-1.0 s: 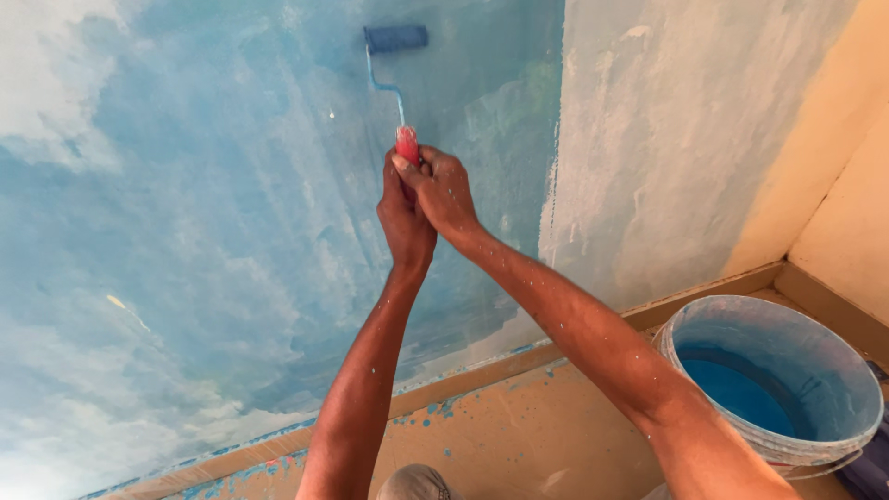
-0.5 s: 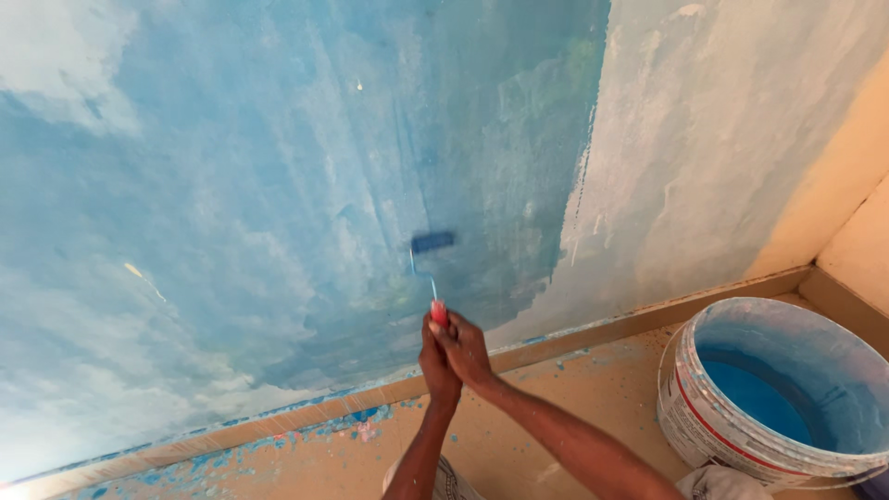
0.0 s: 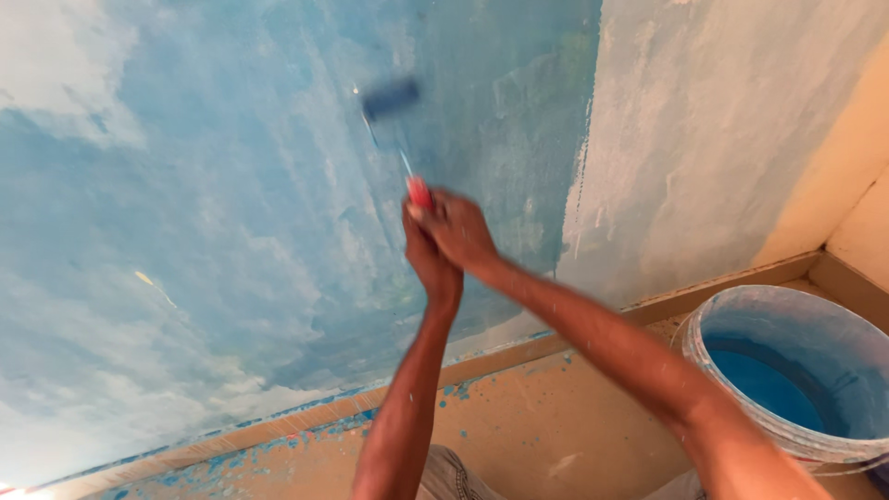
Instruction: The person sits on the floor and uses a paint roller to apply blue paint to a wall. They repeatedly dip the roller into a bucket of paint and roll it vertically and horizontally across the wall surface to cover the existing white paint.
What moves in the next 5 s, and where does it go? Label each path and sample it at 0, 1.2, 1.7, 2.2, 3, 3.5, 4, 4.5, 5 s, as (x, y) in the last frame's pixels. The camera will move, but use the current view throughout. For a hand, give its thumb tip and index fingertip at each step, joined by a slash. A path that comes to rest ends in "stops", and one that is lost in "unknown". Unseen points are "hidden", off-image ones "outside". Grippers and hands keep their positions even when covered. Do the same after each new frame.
small blue paint roller with red handle: (401, 149) (452, 208) (490, 150) (407, 292) (456, 297) (533, 248) (468, 314) (498, 307) (535, 302)
left hand: (442, 216)/(413, 194) (438, 267)/(430, 228) (475, 211)/(470, 177) (394, 347)/(388, 315) (440, 347)/(433, 316) (516, 301)/(508, 272) (454, 365)/(444, 332) (479, 353)/(471, 322) (513, 343)/(509, 312)
right hand: (413, 209)/(419, 201) (431, 248)/(427, 257) (470, 192)/(458, 203) (388, 333)/(386, 337) (439, 331)/(433, 331) (517, 285)/(506, 286) (453, 351)/(445, 343) (481, 338)/(470, 331) (522, 333)/(507, 328)

